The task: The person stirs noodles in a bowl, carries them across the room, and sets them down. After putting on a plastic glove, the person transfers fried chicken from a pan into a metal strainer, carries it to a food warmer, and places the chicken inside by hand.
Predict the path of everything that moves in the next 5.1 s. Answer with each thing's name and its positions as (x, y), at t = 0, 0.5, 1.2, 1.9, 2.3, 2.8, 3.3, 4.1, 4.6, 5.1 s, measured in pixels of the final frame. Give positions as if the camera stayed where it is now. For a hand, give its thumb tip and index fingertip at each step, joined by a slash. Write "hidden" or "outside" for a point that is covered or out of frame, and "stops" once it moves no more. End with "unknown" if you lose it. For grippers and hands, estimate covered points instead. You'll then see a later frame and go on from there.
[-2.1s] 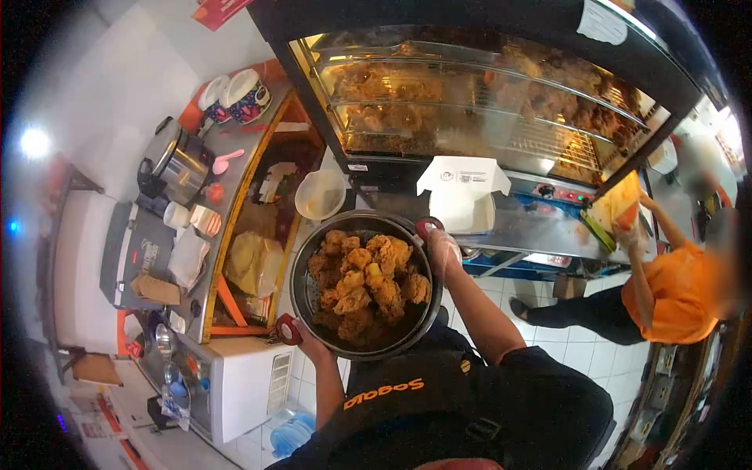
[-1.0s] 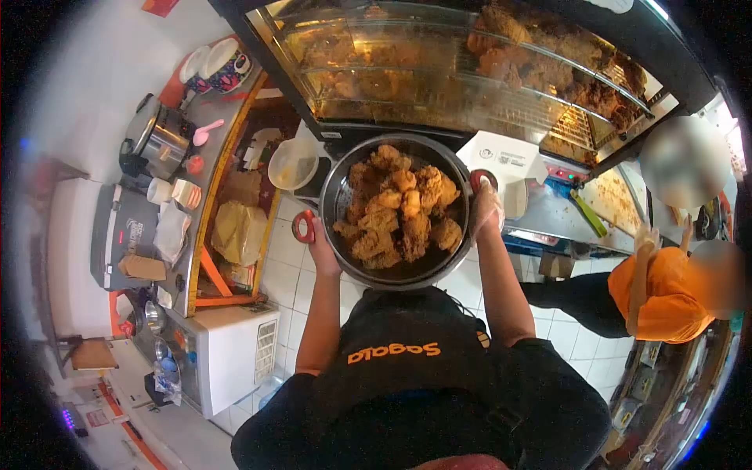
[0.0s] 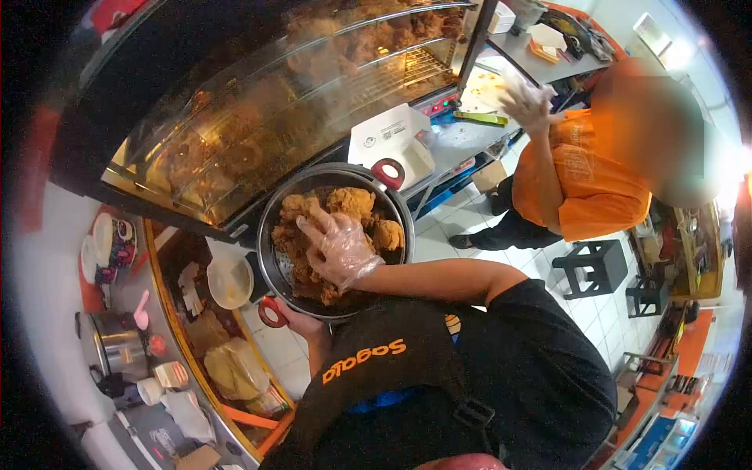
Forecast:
steel strainer pot with red handles, holding fried chicken: (335, 241) (336, 242) (334, 242) (328, 247) (329, 258) (327, 251) (338, 234) (354, 225) (356, 227) (330, 245)
white paper food tray with orange and green print: hidden hidden hidden hidden (169, 374) (169, 374) (169, 374) (155, 373) (141, 383) (132, 346)
small golden fried chicken pieces: (315, 220) (324, 223) (368, 226) (322, 226) stops
left hand: (278, 297)/(287, 280) (277, 302)/(285, 287) (280, 300)/(287, 289) (279, 300)/(286, 288) (277, 304)/(282, 301) (291, 330)/(296, 316) (177, 376)/(169, 375) (160, 370)/(150, 360) (149, 385)/(143, 384) (143, 378)/(131, 377)
right hand: (313, 251)/(308, 215) (323, 246)/(317, 223) (383, 201)/(363, 200) (403, 221)/(400, 204) (362, 228)/(358, 213) (351, 228)/(351, 213) (373, 258)/(380, 244) (393, 259)/(400, 239) (393, 250)/(413, 238) (394, 251)/(393, 249)

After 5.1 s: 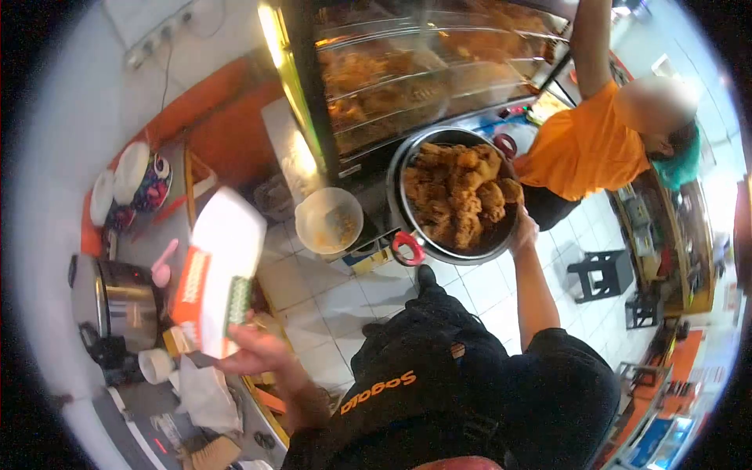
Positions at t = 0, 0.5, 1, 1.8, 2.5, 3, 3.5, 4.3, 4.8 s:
white paper food tray with orange and green print: (220, 270) (503, 111) (539, 114) (555, 132) (555, 132) (555, 132) (555, 132) (555, 132) hidden
small golden fried chicken pieces: (472, 170) (472, 170) (472, 170) (472, 170) (472, 161) (500, 161) (522, 139) (544, 133) hidden
left hand: (230, 326)/(199, 326) (486, 135)/(475, 121) (534, 120)/(525, 119) (436, 275)/(437, 270) (441, 261)/(435, 255) (437, 262)/(433, 257) (440, 263)/(434, 258) (443, 264)/(436, 258) (353, 193)/(331, 193)
right hand: (522, 202)/(513, 204) (528, 206)/(515, 212) (524, 207)/(508, 217) (520, 208)/(509, 218) (478, 183)/(477, 147) (499, 168)/(494, 146) (512, 136)/(513, 132) (522, 199)/(513, 203) (523, 195)/(512, 206)

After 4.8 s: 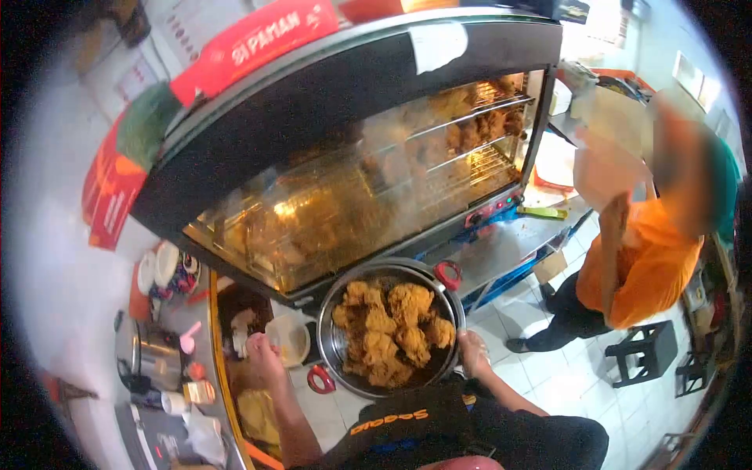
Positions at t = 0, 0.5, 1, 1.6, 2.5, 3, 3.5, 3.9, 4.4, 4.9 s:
steel strainer pot with red handles, holding fried chicken: (390, 328) (391, 329) (391, 329) (391, 329) (388, 328) (387, 330) (381, 332) (380, 332) (380, 333) (374, 336)
sliding glass warmer door: (300, 223) (300, 223) (313, 215) (370, 201) (407, 171) (420, 160) stops
brown fried chicken piece: hidden hidden hidden hidden (306, 216) (306, 216) (306, 216) (306, 216) (302, 212) (287, 209)
left hand: (265, 334)/(257, 330) (265, 245)/(244, 267) (271, 246)/(259, 255) (318, 232)/(300, 231) (374, 221)/(350, 215) (315, 346)/(309, 338) (356, 393)/(362, 387) (354, 394)/(359, 388) stops
right hand: (465, 329)/(461, 337) (461, 334)/(459, 340) (462, 333)/(460, 337) (463, 332)/(460, 339) (458, 356)/(457, 340) (453, 341)/(454, 337) (457, 333)/(451, 336) (450, 311)/(457, 311) (311, 211)/(315, 200) (283, 201)/(287, 194)

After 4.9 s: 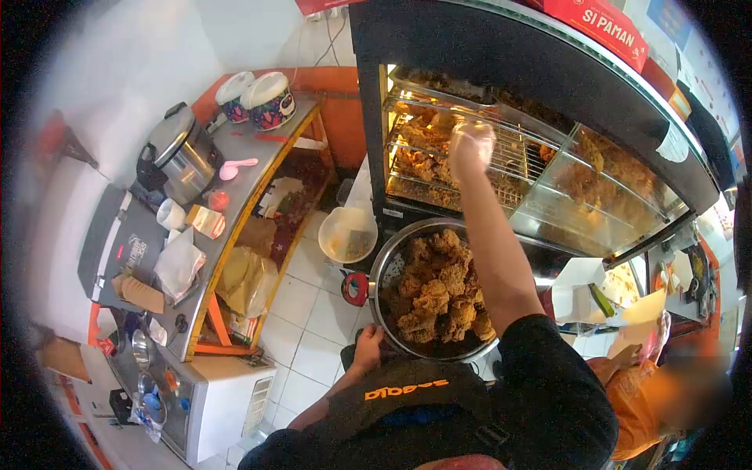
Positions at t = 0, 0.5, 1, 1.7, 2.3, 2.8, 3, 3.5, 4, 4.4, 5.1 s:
brown fried chicken piece: (461, 132) (431, 124) hidden hidden hidden hidden hidden hidden hidden hidden hidden
right hand: (465, 122)/(469, 120) (430, 120)/(437, 131) (480, 132)/(483, 126) (497, 100)/(502, 88) (487, 96)/(486, 81) (477, 92)/(482, 87) (474, 92)/(479, 87) (476, 97)/(480, 95) (459, 125)/(461, 128) (459, 127)/(459, 121) (476, 293)/(491, 263)

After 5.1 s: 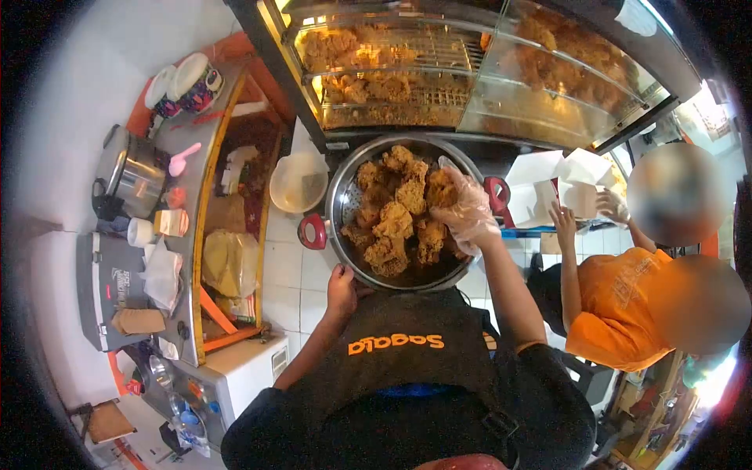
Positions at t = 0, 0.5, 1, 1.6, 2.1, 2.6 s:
right hand: (442, 208)/(450, 171) (439, 189)/(448, 171) (544, 155)/(546, 145) (497, 210)/(501, 203) (494, 226)/(500, 221) (492, 237)/(499, 232)

